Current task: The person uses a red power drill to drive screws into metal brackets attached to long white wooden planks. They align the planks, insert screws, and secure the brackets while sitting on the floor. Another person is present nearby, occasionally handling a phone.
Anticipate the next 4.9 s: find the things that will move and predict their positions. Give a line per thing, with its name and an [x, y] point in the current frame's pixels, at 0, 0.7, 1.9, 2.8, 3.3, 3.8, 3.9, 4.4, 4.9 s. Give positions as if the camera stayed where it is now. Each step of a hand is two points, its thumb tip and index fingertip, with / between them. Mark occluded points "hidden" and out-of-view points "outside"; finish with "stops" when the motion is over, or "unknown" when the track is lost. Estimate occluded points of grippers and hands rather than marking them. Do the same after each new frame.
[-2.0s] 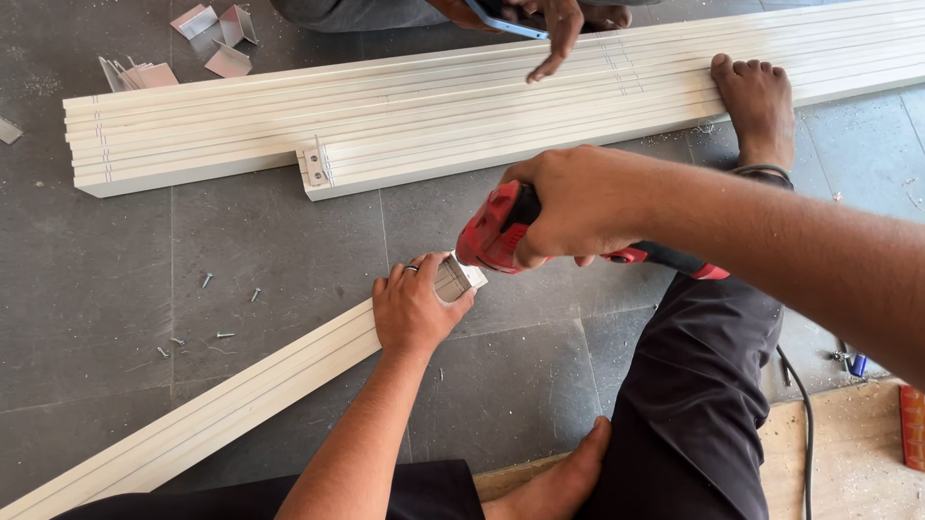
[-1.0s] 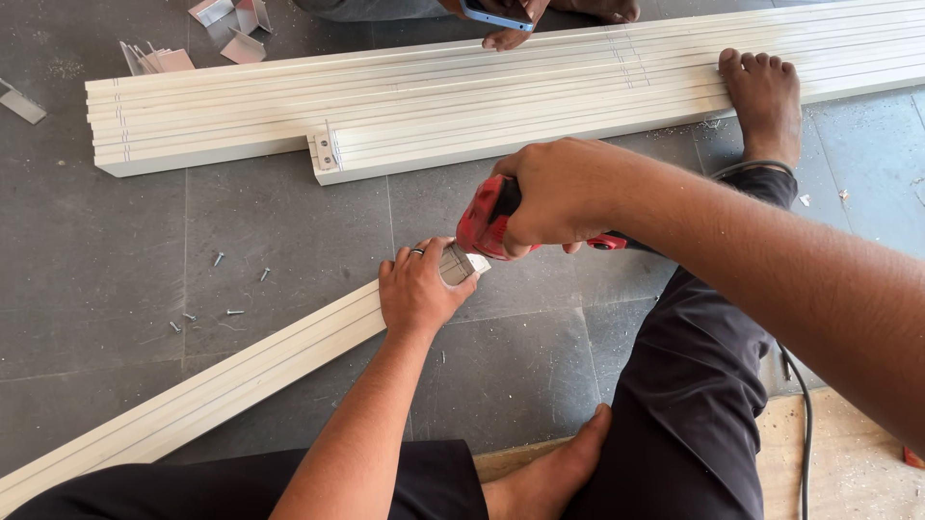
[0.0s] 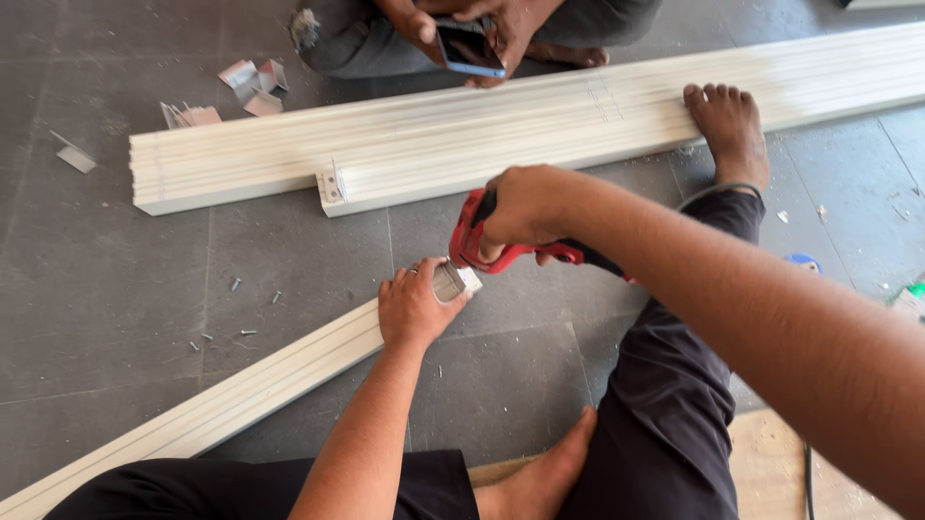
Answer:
red power drill: [484, 238] [472, 240] [559, 359] [560, 267] [561, 278] [530, 312] [522, 314] [516, 317] [502, 301]
long white plank with brackets: [238, 402] [265, 390] [244, 402] [149, 461] stops
small metal screw: [247, 332] [247, 332] [247, 332] [247, 332] [305, 298] [356, 267] [372, 266] [380, 275] [394, 265]
left hand: [467, 300]/[441, 266] [456, 301]/[430, 265] [456, 307]/[426, 268] [215, 305]/[210, 294] [249, 317]/[247, 307] [347, 270]/[360, 268] [357, 267]/[370, 265] [369, 276]/[380, 275] [378, 261]/[388, 260]
right hand: [494, 258]/[501, 231] [489, 263]/[490, 235] [581, 348]/[556, 349] [593, 265]/[552, 252] [587, 273]/[551, 264] [561, 313]/[520, 302] [553, 319]/[515, 308] [547, 319]/[521, 307] [525, 304]/[511, 279]

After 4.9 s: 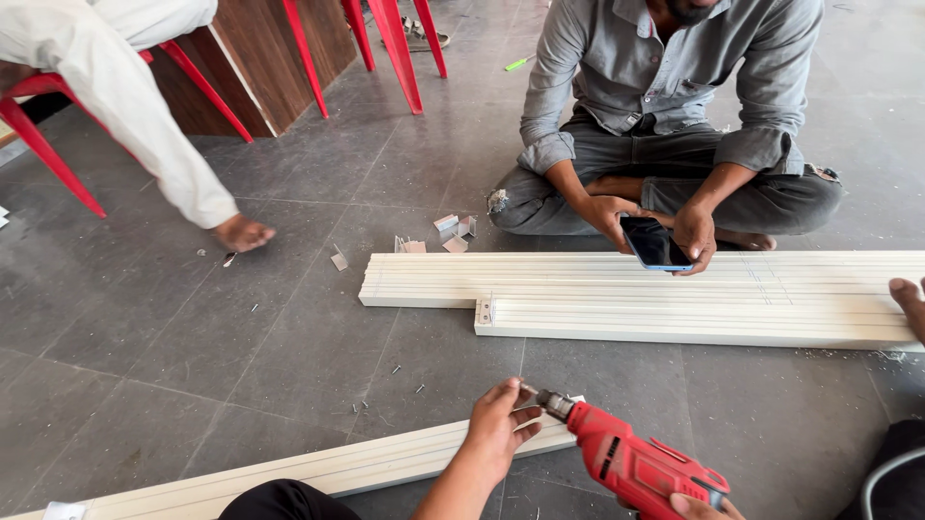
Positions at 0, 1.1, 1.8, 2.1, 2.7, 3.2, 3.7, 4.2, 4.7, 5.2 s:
red power drill: [639, 468] [694, 424] [633, 401] [615, 391] [612, 396] [588, 392] [600, 393] [595, 391] [591, 389] [592, 383]
long white plank with brackets: [303, 474] [388, 448] [388, 449] [391, 448] [394, 447] [388, 449] [386, 448] stops
left hand: [515, 381]/[524, 383] [587, 473]/[596, 422] [595, 456]/[571, 396] [595, 449]/[567, 399] [592, 455]/[564, 406] [592, 455]/[566, 406] [596, 456]/[567, 404] [594, 455]/[567, 405] [591, 454]/[565, 404] [578, 447]/[567, 392]
right hand: [665, 482]/[656, 447] [676, 437]/[688, 407] [634, 431]/[645, 384] [626, 424]/[633, 389] [629, 435]/[631, 392] [624, 442]/[623, 402] [639, 432]/[618, 383] [630, 434]/[617, 390] [634, 429]/[619, 379] [623, 423]/[617, 383]

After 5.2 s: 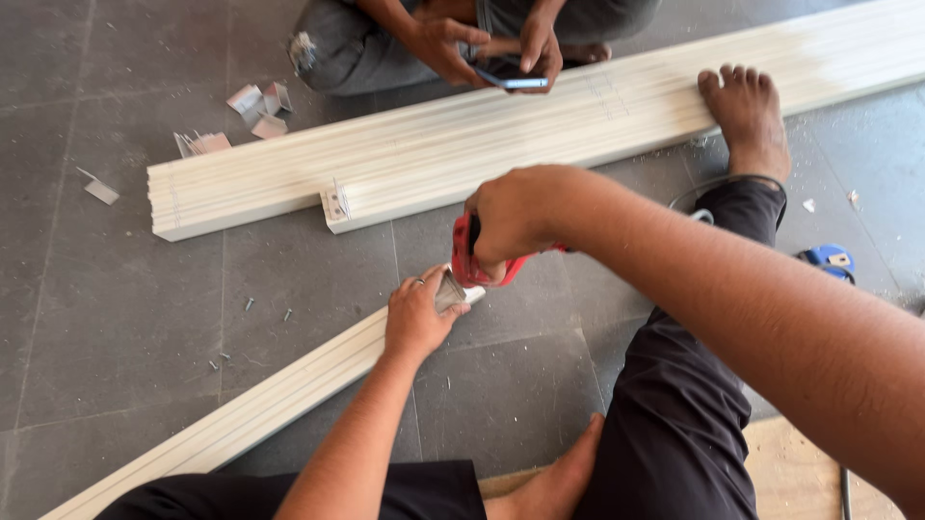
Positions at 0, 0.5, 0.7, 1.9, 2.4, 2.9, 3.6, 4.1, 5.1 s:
red power drill: [471, 253] [459, 250] [462, 237] [513, 247] [490, 247] [475, 242] [495, 238] [498, 246] [541, 267]
long white plank with brackets: [260, 409] [266, 405] [275, 406] [282, 395] [292, 390] [283, 402] [270, 404] [260, 409] [271, 399]
right hand: [510, 283]/[494, 244] [499, 280]/[493, 253] [506, 275]/[495, 245] [489, 277]/[495, 261] [492, 278]/[520, 271] [501, 285]/[507, 264] [497, 279]/[517, 268] [494, 284]/[513, 272] [503, 285]/[508, 262]

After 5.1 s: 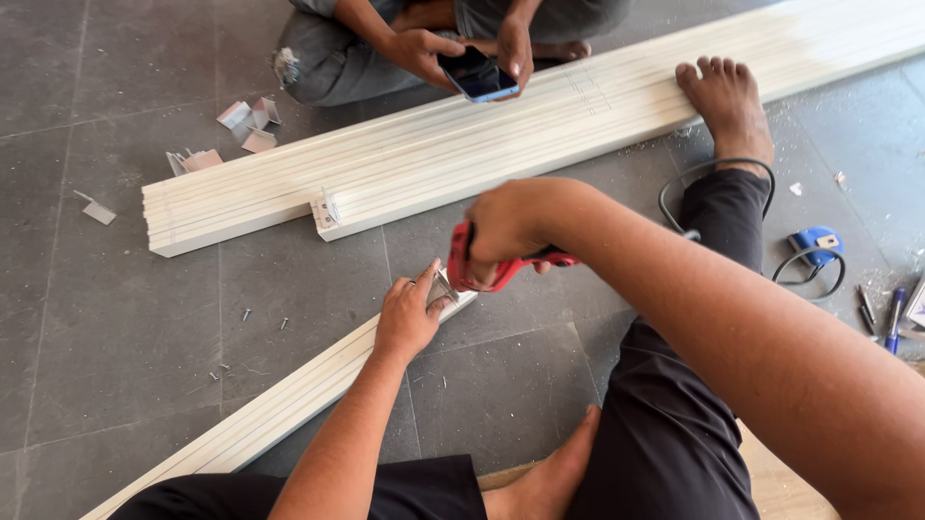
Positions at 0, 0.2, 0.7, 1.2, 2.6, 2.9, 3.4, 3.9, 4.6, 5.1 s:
red power drill: [477, 263] [534, 263] [601, 325] [591, 345] [568, 353] stops
long white plank with brackets: [275, 409] [277, 404] [266, 405] [225, 434] [223, 418] [206, 418] [178, 427] [254, 399] [290, 255] [339, 250]
left hand: [452, 299]/[437, 253] [454, 306]/[427, 250] [386, 358]/[353, 299] [221, 354]/[157, 333] outside [129, 433]/[152, 421] [187, 378]/[216, 389] outside [309, 249]/[304, 238] [73, 323]/[114, 311]
right hand: [494, 285]/[499, 262] [509, 269]/[508, 243] [613, 293]/[592, 307] [598, 310]/[616, 282] [533, 268]/[499, 217] [584, 210]/[567, 165] [392, 344]/[352, 274] [461, 308]/[447, 267] [534, 226]/[547, 126] [579, 204]/[559, 149]

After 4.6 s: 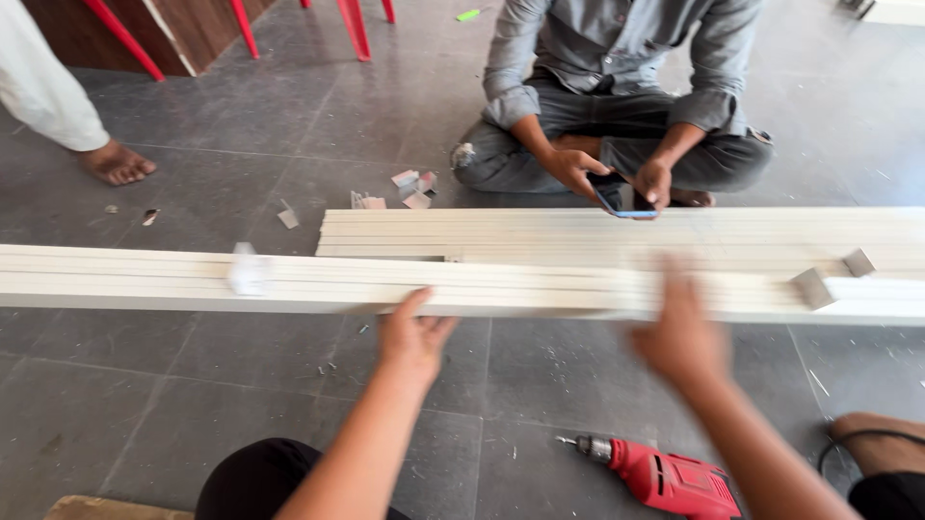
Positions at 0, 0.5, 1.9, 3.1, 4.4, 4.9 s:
long white plank with brackets: [419, 286] [459, 293] [684, 321] [787, 304] outside outside
long white plank with brackets: [708, 264] [708, 264] [708, 264] [790, 264] outside outside
long plain white plank: [622, 244] [622, 244] [622, 244] [622, 244] [584, 237] [611, 253]
left hand: [429, 288]/[423, 280] [245, 285]/[266, 289] [432, 291]/[416, 282] [359, 323]/[343, 308] [302, 233]/[302, 235] [314, 244]/[307, 247]
right hand: [630, 334]/[666, 249] [678, 331]/[669, 275] [709, 344]/[714, 305] [628, 304]/[657, 300] [611, 238]/[608, 246] [555, 256]/[563, 266]

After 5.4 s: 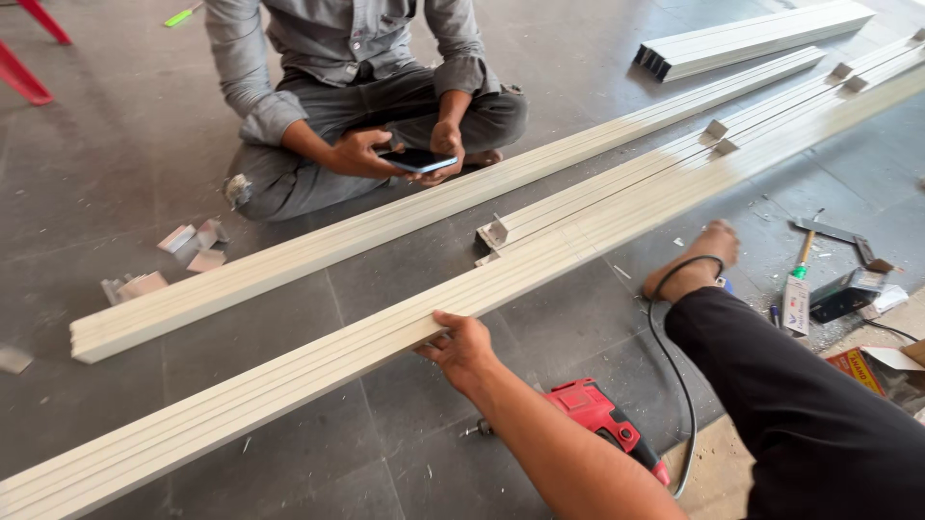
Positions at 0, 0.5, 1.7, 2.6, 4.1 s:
long plain white plank: [462, 300] [479, 352] [419, 324] [509, 284] [509, 284]
right hand: [437, 310]/[437, 310] [465, 346]/[466, 352] [280, 474]/[242, 450] [350, 426]/[337, 408] [376, 301]/[384, 290]

